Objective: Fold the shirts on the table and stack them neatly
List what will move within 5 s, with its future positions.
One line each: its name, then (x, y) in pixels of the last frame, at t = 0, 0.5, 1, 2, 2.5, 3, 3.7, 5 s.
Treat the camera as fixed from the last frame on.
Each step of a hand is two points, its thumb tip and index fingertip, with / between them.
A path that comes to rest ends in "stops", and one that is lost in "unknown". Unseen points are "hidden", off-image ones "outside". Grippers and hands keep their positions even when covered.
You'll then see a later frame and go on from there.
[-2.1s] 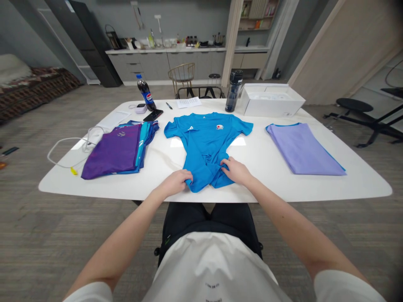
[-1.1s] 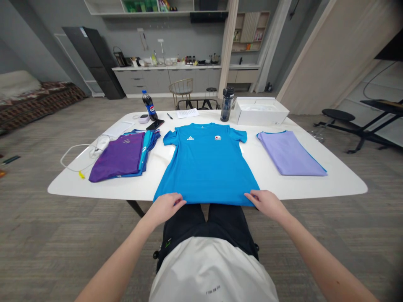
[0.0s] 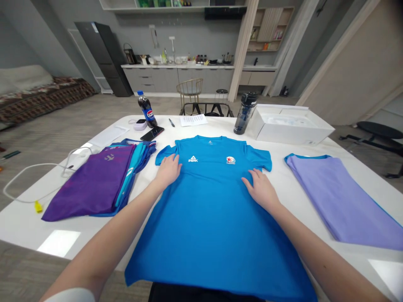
blue T-shirt with small chest logos: (211, 191) (211, 191) (211, 185) (216, 185) (216, 185) (216, 185) (216, 185) (218, 182)
left hand: (180, 164)/(178, 156) (172, 151)/(163, 143) (178, 140)/(175, 142) (176, 144)/(169, 139) (186, 153)/(182, 146) (192, 184)/(189, 172) (200, 247)/(206, 221) (229, 133)/(229, 132)
right hand: (243, 179)/(247, 170) (255, 156)/(267, 156) (245, 142)/(247, 144) (252, 147)/(257, 143) (247, 156)/(252, 151) (248, 184)/(251, 173) (273, 259)/(269, 241) (269, 133)/(272, 138)

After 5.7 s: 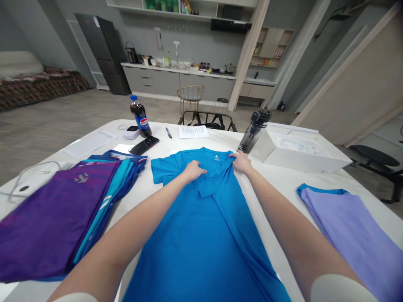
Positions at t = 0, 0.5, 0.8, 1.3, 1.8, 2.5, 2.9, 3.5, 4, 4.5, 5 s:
blue T-shirt with small chest logos: (201, 216) (196, 214) (195, 217) (198, 223) (195, 221) (193, 233) (197, 234) (197, 231) (197, 231) (195, 211) (201, 205)
left hand: (207, 172)/(202, 165) (193, 152)/(191, 148) (211, 175)/(207, 165) (213, 199)/(219, 193) (230, 260)/(240, 252) outside outside outside (163, 172)/(163, 166) (163, 161)/(159, 162) (214, 146)/(210, 150)
right hand: (235, 162)/(230, 156) (237, 147)/(237, 146) (221, 168)/(222, 162) (238, 216)/(238, 208) outside outside outside outside (200, 193)/(199, 194) (184, 153)/(183, 151) (201, 145)/(201, 144)

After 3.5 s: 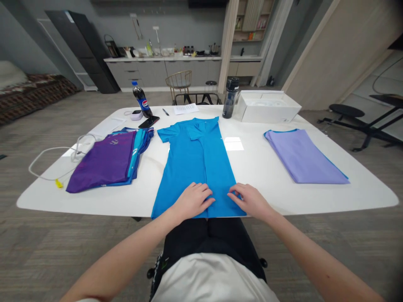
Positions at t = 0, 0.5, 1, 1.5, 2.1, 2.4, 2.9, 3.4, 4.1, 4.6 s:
blue T-shirt with small chest logos: (197, 163) (197, 163) (194, 157) (196, 146) (205, 157) (204, 152) (206, 157) (206, 162) (208, 168) (207, 167)
left hand: (214, 201)/(211, 198) (168, 132)/(167, 130) (166, 129)/(163, 131) (198, 105)/(197, 109) (195, 122)/(195, 122) (191, 115)/(191, 116) (204, 134)/(202, 130) (202, 139)/(201, 134) (173, 186)/(169, 186) (188, 193)/(199, 186)
right hand: (229, 194)/(229, 196) (195, 141)/(194, 142) (181, 123)/(179, 122) (192, 113)/(192, 112) (215, 130)/(217, 131) (217, 120)/(218, 121) (205, 132)/(206, 128) (206, 137)/(207, 132) (198, 157)/(193, 154) (203, 157)/(200, 157)

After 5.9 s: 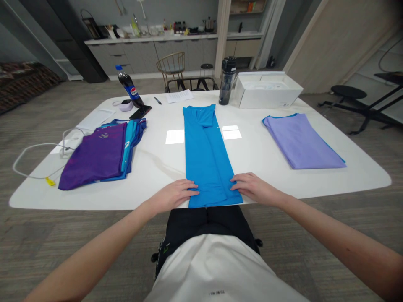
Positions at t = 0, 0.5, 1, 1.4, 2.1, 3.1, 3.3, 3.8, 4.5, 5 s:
blue T-shirt with small chest logos: (207, 154) (205, 137) (204, 137) (204, 128) (201, 118) (201, 118) (201, 118) (202, 121) (206, 161) (205, 166)
left hand: (191, 198)/(200, 195) (188, 141)/(191, 143) (196, 136)/(193, 137) (190, 107)/(192, 108) (199, 111)/(199, 108) (201, 124)/(199, 120) (202, 128)/(198, 123) (196, 137)/(193, 130) (185, 185)/(187, 182) (190, 143)/(185, 136)
right hand: (239, 189)/(232, 191) (230, 141)/(228, 142) (218, 138)/(221, 139) (217, 108)/(220, 112) (202, 109)/(201, 106) (204, 123)/(206, 120) (204, 128)/(206, 122) (212, 135)/(217, 128) (228, 180)/(231, 183) (216, 142)/(223, 142)

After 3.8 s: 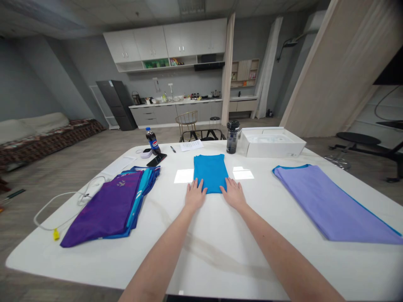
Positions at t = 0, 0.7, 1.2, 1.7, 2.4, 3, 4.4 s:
blue T-shirt with small chest logos: (211, 173) (215, 222) (215, 227) (216, 222) (265, 227) (347, 198) (324, 200)
left hand: (206, 188)/(202, 180) (191, 255)/(194, 249) (199, 196)/(194, 188) (197, 187)/(194, 185) (255, 190)/(253, 187) (301, 168)/(294, 163) (196, 187)/(199, 182)
right hand: (222, 186)/(226, 178) (244, 251)/(248, 257) (226, 196)/(233, 195) (226, 185)/(229, 185) (307, 211)/(307, 212) (356, 161)/(360, 163) (211, 183)/(209, 181)

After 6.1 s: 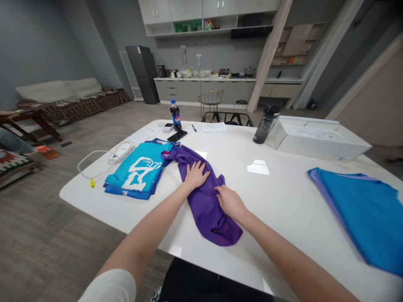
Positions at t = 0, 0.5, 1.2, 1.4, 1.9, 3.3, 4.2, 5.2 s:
purple T-shirt: (205, 195) (253, 183) (245, 177) (246, 184) (241, 194) (213, 188) (225, 209) (219, 197)
left hand: (209, 172)/(206, 164) (265, 164)/(263, 158) (222, 151)/(221, 150) (242, 169)/(245, 164) (245, 196)/(249, 199) (222, 197)/(223, 190) (211, 149)/(212, 150) (189, 148)/(189, 148)
right hand: (220, 194)/(214, 190) (270, 191)/(272, 183) (242, 196)/(242, 194) (254, 193)/(258, 189) (251, 220)/(250, 213) (232, 193)/(233, 196) (243, 195)/(250, 200) (286, 169)/(284, 165)

